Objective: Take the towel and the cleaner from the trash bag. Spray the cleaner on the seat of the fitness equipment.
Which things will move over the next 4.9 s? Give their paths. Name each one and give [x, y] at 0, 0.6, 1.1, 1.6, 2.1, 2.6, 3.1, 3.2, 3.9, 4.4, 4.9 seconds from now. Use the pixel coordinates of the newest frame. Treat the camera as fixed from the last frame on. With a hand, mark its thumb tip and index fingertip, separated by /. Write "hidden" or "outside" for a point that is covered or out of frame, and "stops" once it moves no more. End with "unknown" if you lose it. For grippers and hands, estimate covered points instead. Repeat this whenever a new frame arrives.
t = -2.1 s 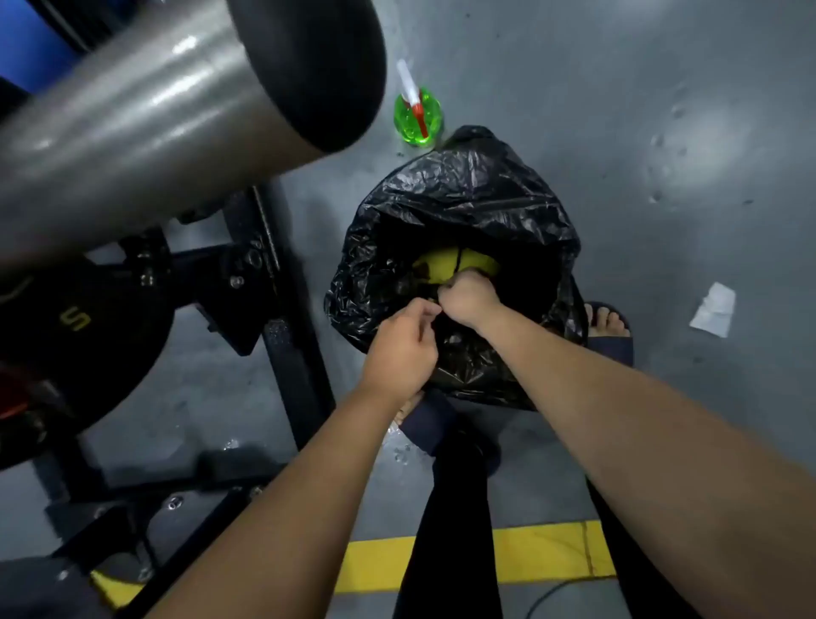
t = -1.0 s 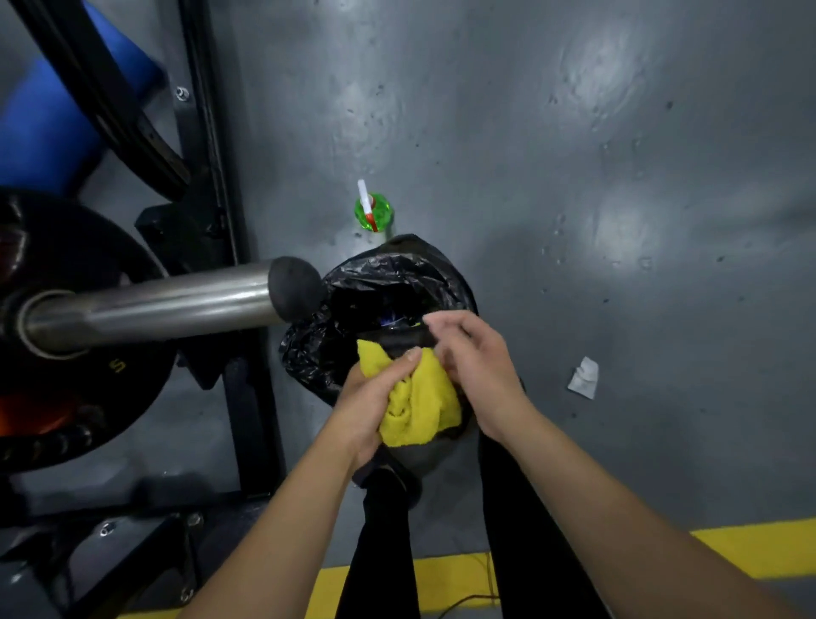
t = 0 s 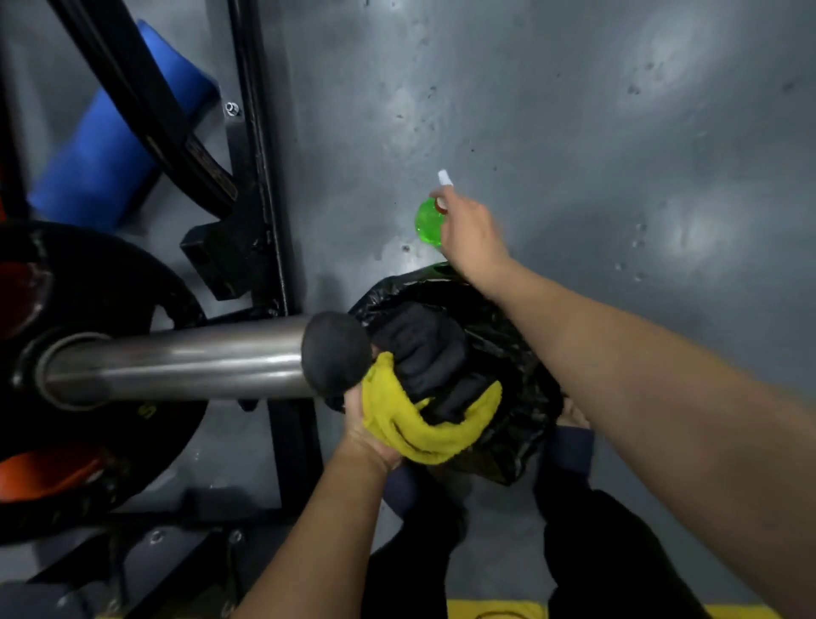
green spray bottle: [433, 219] [660, 432] hidden hidden hidden hidden hidden hidden hidden hidden outside

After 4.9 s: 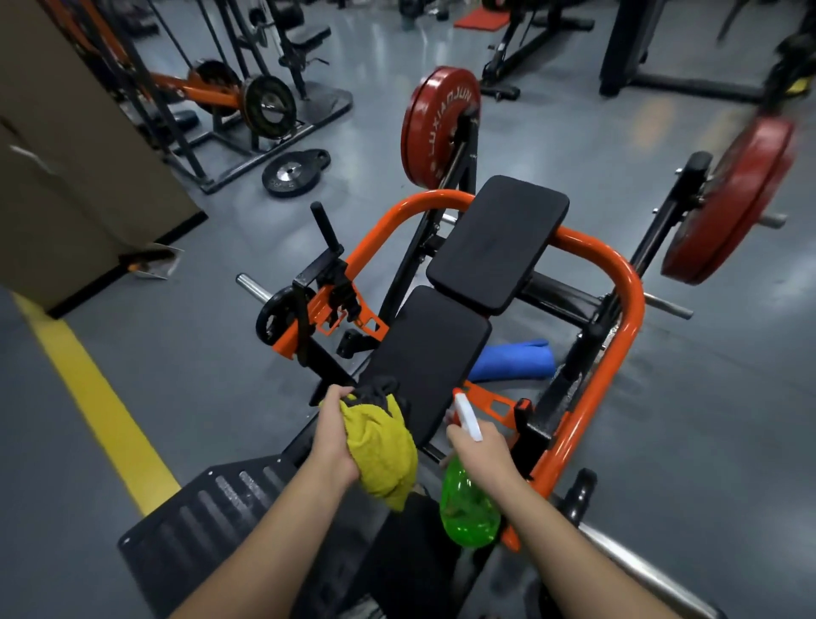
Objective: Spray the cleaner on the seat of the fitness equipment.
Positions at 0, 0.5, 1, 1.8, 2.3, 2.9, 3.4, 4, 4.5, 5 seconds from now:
yellow and dark gray towel: [380, 444] [366, 346] [348, 314] [338, 324] [350, 318] [456, 339] [479, 369] [457, 348] [455, 317] [459, 322]
green spray bottle: [468, 495] [427, 395] [393, 375] [397, 432] [385, 427] [537, 390] [566, 393] [556, 400] stops
left hand: [358, 389]/[379, 396] [361, 315]/[372, 323] [359, 289]/[367, 302] [358, 297]/[360, 316] [366, 292]/[371, 310] [479, 311]/[482, 330] [507, 345]/[510, 363] [477, 321]/[483, 345] [427, 280]/[426, 286] [425, 272]/[425, 288]
right hand: [449, 434]/[447, 438] [414, 349]/[419, 354] [392, 332]/[394, 342] [403, 377]/[418, 391] [398, 373]/[405, 388] [578, 362]/[563, 372] [547, 362]/[588, 394] [452, 327]/[482, 348] [451, 309]/[475, 312] [446, 316]/[472, 319]

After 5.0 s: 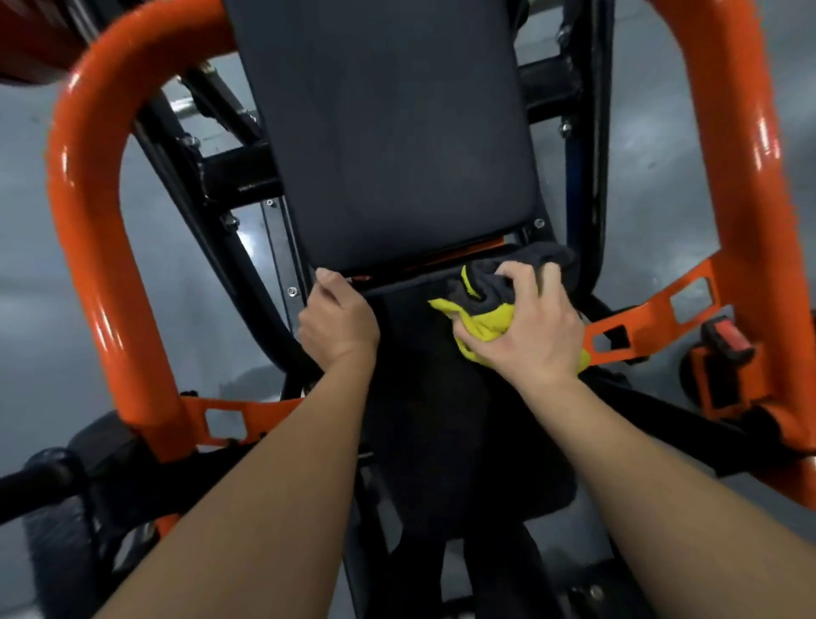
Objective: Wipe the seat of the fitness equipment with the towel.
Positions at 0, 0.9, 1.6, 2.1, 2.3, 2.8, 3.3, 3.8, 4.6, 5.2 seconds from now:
yellow and dark gray towel: [491, 304] [419, 342] [432, 318] [440, 395] [526, 287] [515, 275] [507, 288] [516, 394] [509, 365] [511, 332]
left hand: [313, 269]/[335, 290] [318, 271]/[335, 290] [321, 268]/[337, 288] [318, 274]/[341, 301] [319, 267]/[340, 297] [321, 272]/[288, 260] [330, 269]/[269, 245] [455, 247]/[460, 165] stops
right hand: [455, 317]/[503, 277] [398, 365]/[424, 321] [418, 327]/[432, 274] [420, 424]/[422, 375] [510, 269]/[540, 245] [502, 264]/[536, 239] [507, 268]/[531, 244] [509, 384]/[536, 362] [508, 347]/[527, 330] [519, 300]/[537, 287]

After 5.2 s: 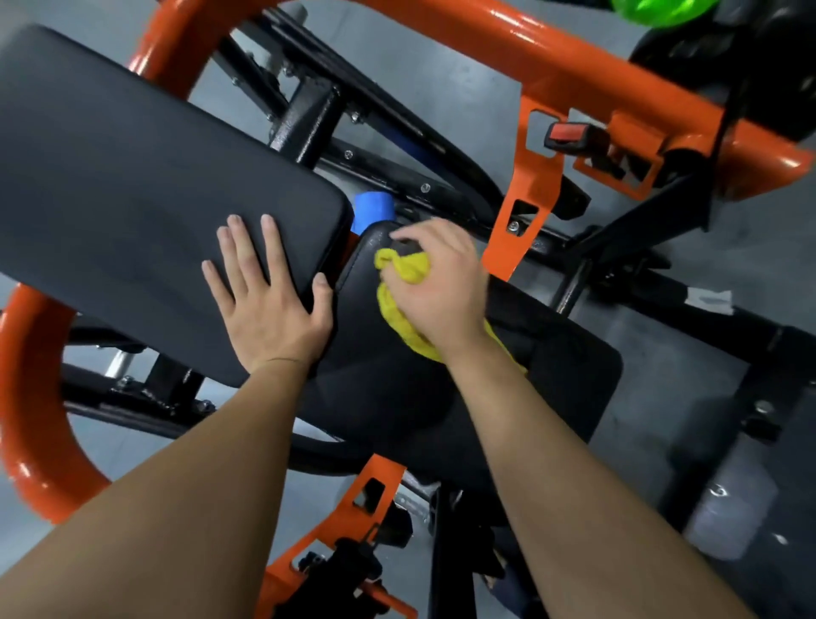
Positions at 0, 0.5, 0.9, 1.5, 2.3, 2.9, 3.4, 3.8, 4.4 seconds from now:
yellow and dark gray towel: [408, 291] [523, 348] [420, 284] [568, 363] [554, 366] [505, 329] [562, 346] [394, 290] [404, 329]
right hand: [386, 266]/[391, 244] [516, 330]/[518, 309] [398, 257]/[401, 237] [561, 329]/[564, 311] [574, 331]/[586, 321] [510, 297]/[523, 277] [600, 302]/[616, 306] [358, 280]/[366, 246] [381, 314]/[397, 299]

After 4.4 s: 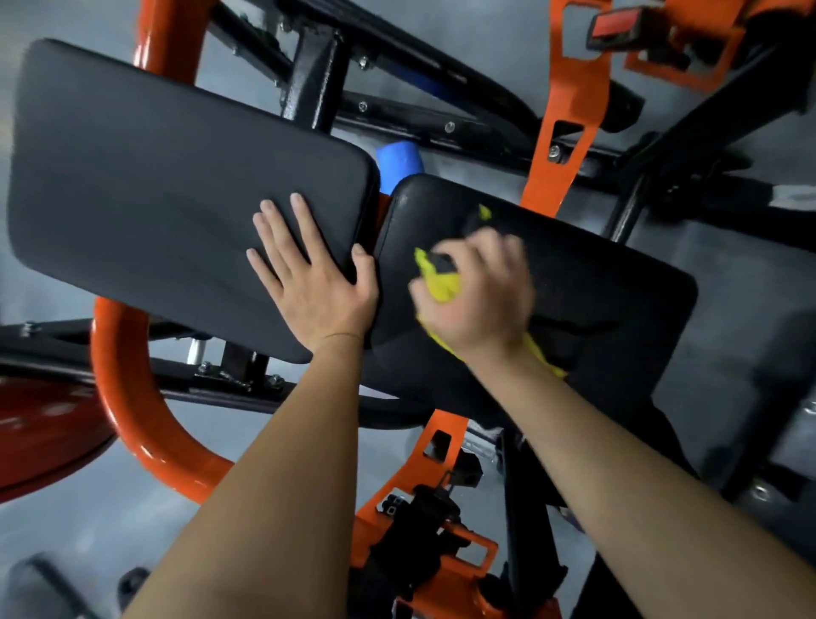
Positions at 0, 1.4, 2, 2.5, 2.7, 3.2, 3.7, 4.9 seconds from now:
yellow and dark gray towel: [453, 287] [548, 323] [496, 287] [524, 283] [636, 348] [479, 291] [473, 285] [465, 287]
left hand: [350, 249]/[287, 202] [348, 248]/[285, 201] [349, 247]/[286, 200] [350, 249]/[285, 203] [349, 248]/[286, 202] [350, 249]/[287, 204] [348, 248]/[287, 206] [365, 246]/[298, 215]
right hand: [427, 276]/[441, 257] [569, 288]/[604, 276] [469, 295]/[480, 258] [505, 295]/[532, 248] [617, 333]/[657, 301] [441, 254]/[462, 233] [438, 243]/[460, 229] [433, 230]/[468, 200]

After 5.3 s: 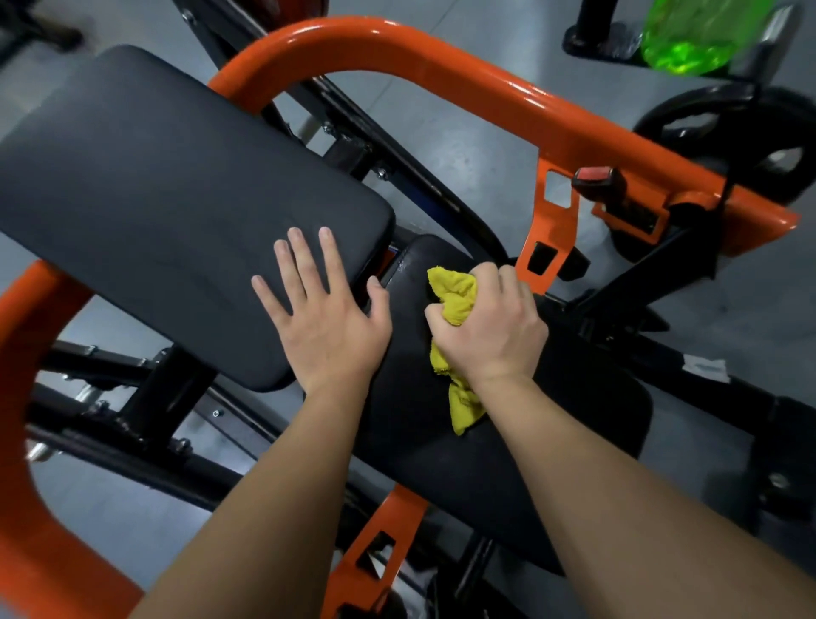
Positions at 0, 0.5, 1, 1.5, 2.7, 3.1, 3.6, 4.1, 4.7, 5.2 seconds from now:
yellow and dark gray towel: [455, 338] [611, 495] [552, 437] [442, 330] [516, 399] [387, 324] [576, 443] [447, 376] [574, 503] [365, 336]
left hand: [365, 280]/[315, 233] [380, 276]/[319, 232] [371, 276]/[313, 234] [365, 277]/[315, 229] [360, 287]/[314, 235] [354, 276]/[314, 234] [359, 287]/[315, 235] [363, 284]/[317, 231] [331, 480]/[323, 291] [330, 455]/[315, 289]
right hand: [435, 306]/[474, 292] [590, 451]/[619, 430] [535, 384]/[568, 382] [422, 388]/[445, 324] [489, 395]/[515, 373] [351, 270]/[382, 285] [571, 408]/[586, 419] [428, 350]/[455, 336] [565, 483]/[611, 468] [338, 308]/[380, 288]

